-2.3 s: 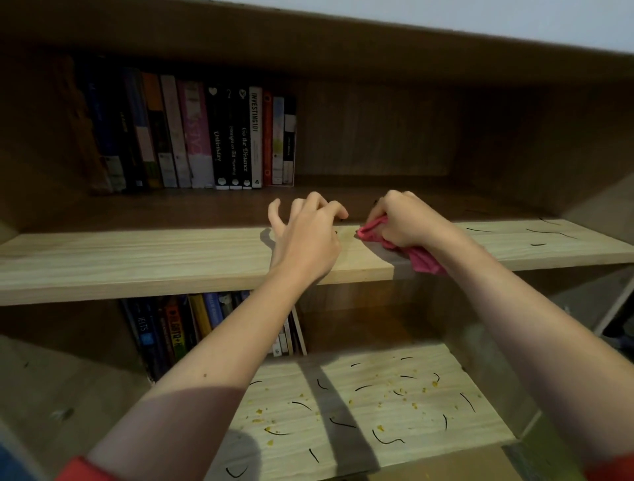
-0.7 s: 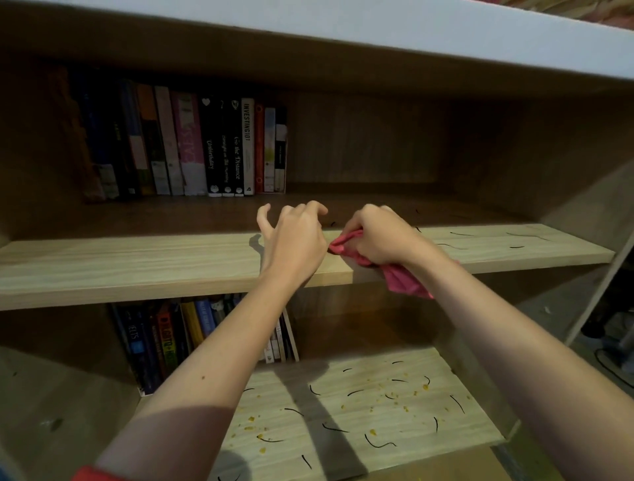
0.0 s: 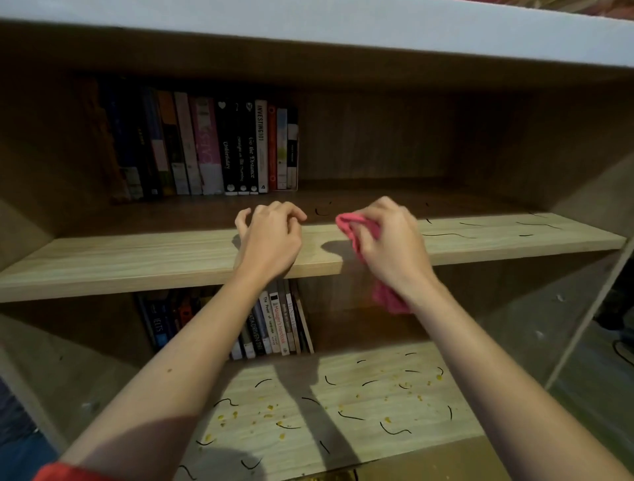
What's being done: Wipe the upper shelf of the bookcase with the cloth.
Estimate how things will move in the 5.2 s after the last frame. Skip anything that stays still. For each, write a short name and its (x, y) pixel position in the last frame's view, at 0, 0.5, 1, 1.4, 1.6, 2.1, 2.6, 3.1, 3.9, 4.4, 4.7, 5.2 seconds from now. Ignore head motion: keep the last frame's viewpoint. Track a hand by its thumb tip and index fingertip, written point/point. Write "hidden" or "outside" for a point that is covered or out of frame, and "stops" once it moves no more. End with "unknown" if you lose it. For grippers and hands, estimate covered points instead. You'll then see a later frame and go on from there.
pink cloth: (372, 260) (391, 259) (389, 247) (368, 232) (377, 232) (370, 229) (380, 198) (370, 238) (361, 223) (357, 230) (350, 230) (364, 234)
left hand: (292, 212)/(306, 216) (281, 212)/(302, 213) (319, 201)/(319, 205) (323, 210)/(324, 217) (319, 212)/(323, 217) (301, 212)/(303, 206) (297, 210)/(299, 206) (297, 212)/(294, 205) (324, 220)/(304, 215) stops
right hand: (347, 220)/(341, 214) (351, 230)/(349, 233) (355, 222)/(355, 217) (344, 208)/(345, 203) (351, 213)/(349, 215) (342, 211)/(341, 210) (341, 173)/(340, 171) (336, 221)/(335, 218) (328, 206)/(329, 204) (325, 212)/(324, 209) (320, 212)/(322, 208) (335, 212)/(335, 210)

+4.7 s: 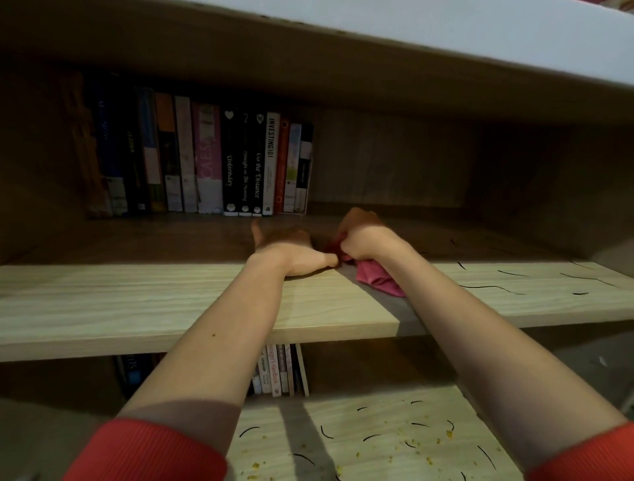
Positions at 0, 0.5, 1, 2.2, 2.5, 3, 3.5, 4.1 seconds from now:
pink cloth: (369, 271) (385, 276) (374, 259) (357, 259) (362, 260) (404, 251) (359, 260) (328, 262)
left hand: (343, 254)/(313, 245) (343, 259)/(315, 247) (340, 257)/(312, 244) (341, 258)/(316, 246) (337, 255)/(313, 243) (306, 233)/(308, 229) (301, 240)/(310, 238) (310, 211)/(310, 216)
right hand: (336, 246)/(337, 242) (352, 248)/(351, 244) (335, 239)/(337, 236) (322, 233)/(323, 236) (327, 235)/(328, 236) (367, 211)/(361, 208) (329, 233)/(333, 234) (325, 232)/(322, 239)

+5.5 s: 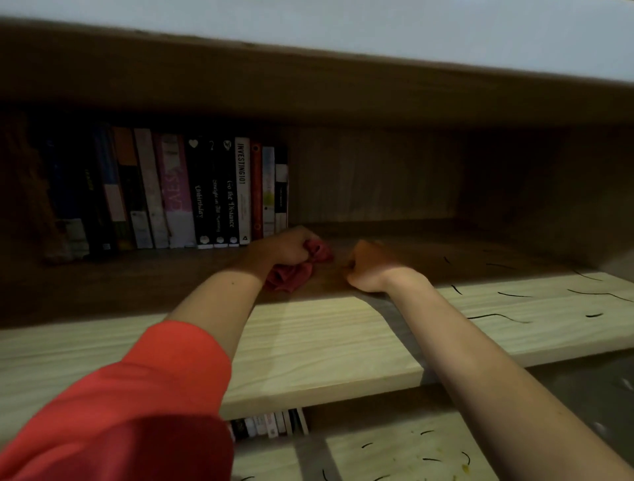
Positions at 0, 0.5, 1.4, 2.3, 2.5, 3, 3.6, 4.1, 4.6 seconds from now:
pink cloth: (295, 270) (292, 271) (266, 283) (330, 324) (338, 316) (354, 305) (351, 307) (348, 307) (329, 315)
left hand: (306, 259)/(330, 257) (308, 261)/(331, 258) (310, 274)/(312, 273) (362, 301)/(377, 288) (364, 288)/(362, 289) (369, 282)/(365, 300) (373, 288)/(377, 297) (367, 288)/(370, 297) (358, 295)/(369, 303)
right hand: (345, 271)/(347, 278) (347, 272)/(348, 279) (414, 287)/(403, 284) (419, 287)/(418, 275) (420, 289)/(422, 287) (428, 304)/(428, 290) (420, 314)/(425, 291) (421, 313)/(433, 305) (421, 313)/(432, 306)

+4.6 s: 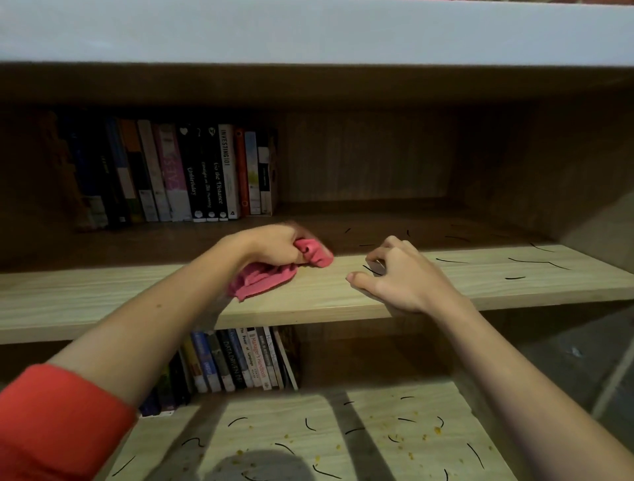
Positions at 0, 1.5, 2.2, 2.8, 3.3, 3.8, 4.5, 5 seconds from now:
pink cloth: (278, 272) (305, 242) (306, 276) (313, 285) (311, 284) (317, 278) (293, 290) (297, 317)
left hand: (305, 257)/(313, 263) (315, 232)/(331, 229) (327, 263)/(356, 260) (339, 266)/(363, 265) (340, 259)/(358, 258) (341, 259)/(368, 255) (325, 280)/(356, 276) (336, 294)/(350, 295)
right hand: (346, 269)/(368, 267) (346, 268)/(367, 263) (373, 275)/(392, 254) (371, 289)/(392, 259) (364, 282)/(388, 264) (383, 294)/(386, 259) (384, 298)/(387, 260) (386, 273)/(389, 263)

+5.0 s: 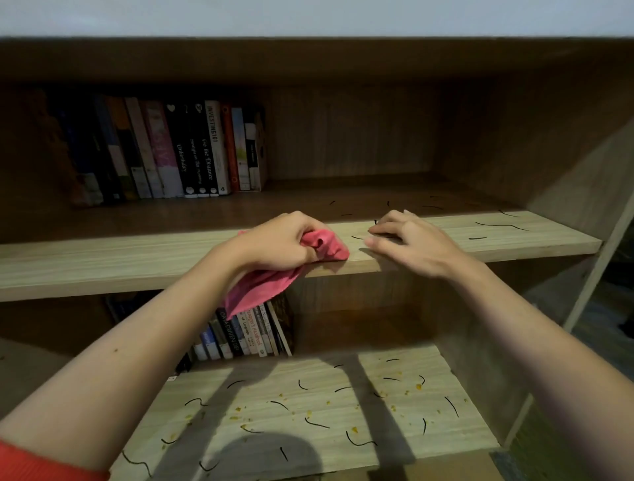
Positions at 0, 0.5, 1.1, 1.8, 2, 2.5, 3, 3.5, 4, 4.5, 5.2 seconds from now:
pink cloth: (279, 274) (285, 262) (332, 278) (443, 268) (418, 270) (434, 273) (404, 271) (399, 264) (439, 273) (406, 241) (407, 257)
left hand: (314, 253)/(327, 254) (314, 210)/(318, 192) (302, 208)/(314, 209) (362, 244)/(347, 226) (362, 245)/(347, 226) (365, 244)/(347, 229) (364, 247)/(340, 217) (359, 250)/(334, 228) (358, 245)/(335, 231) (364, 227)/(354, 210) (365, 226)/(352, 217)
right hand: (359, 234)/(365, 228) (376, 226)/(367, 219) (302, 216)/(307, 214) (412, 224)/(406, 225) (391, 230)/(381, 226) (406, 232)/(392, 226) (377, 231)/(359, 225) (370, 225)/(355, 221) (414, 230)/(389, 230) (374, 215)/(366, 212) (379, 222)/(362, 221)

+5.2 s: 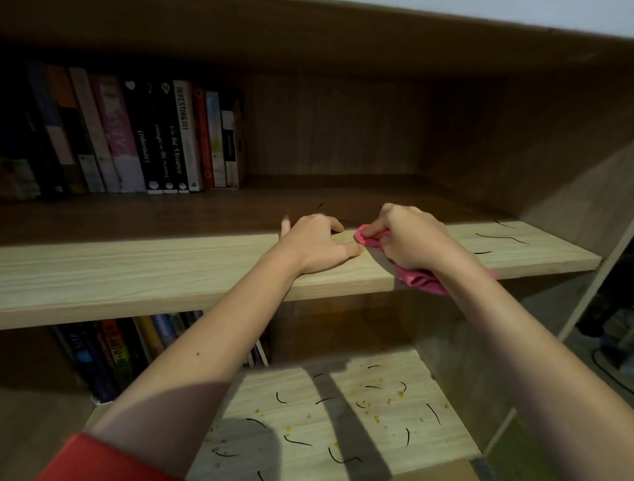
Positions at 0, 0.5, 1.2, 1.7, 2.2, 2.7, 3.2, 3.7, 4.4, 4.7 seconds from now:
pink cloth: (408, 272) (409, 250) (395, 251) (377, 239) (382, 233) (370, 241) (357, 226) (361, 216) stops
left hand: (364, 237)/(346, 225) (363, 239)/(346, 227) (321, 220)/(300, 212) (328, 225)/(302, 219) (327, 223)/(303, 218) (330, 223)/(303, 216) (321, 211)/(298, 209) (326, 217)/(300, 212) stops
right hand: (378, 232)/(358, 230) (386, 222)/(364, 220) (368, 224)/(351, 217) (351, 216)/(339, 217) (354, 212)/(350, 213) (343, 216)/(329, 221) (335, 205)/(325, 204) (338, 200)/(323, 202) stops

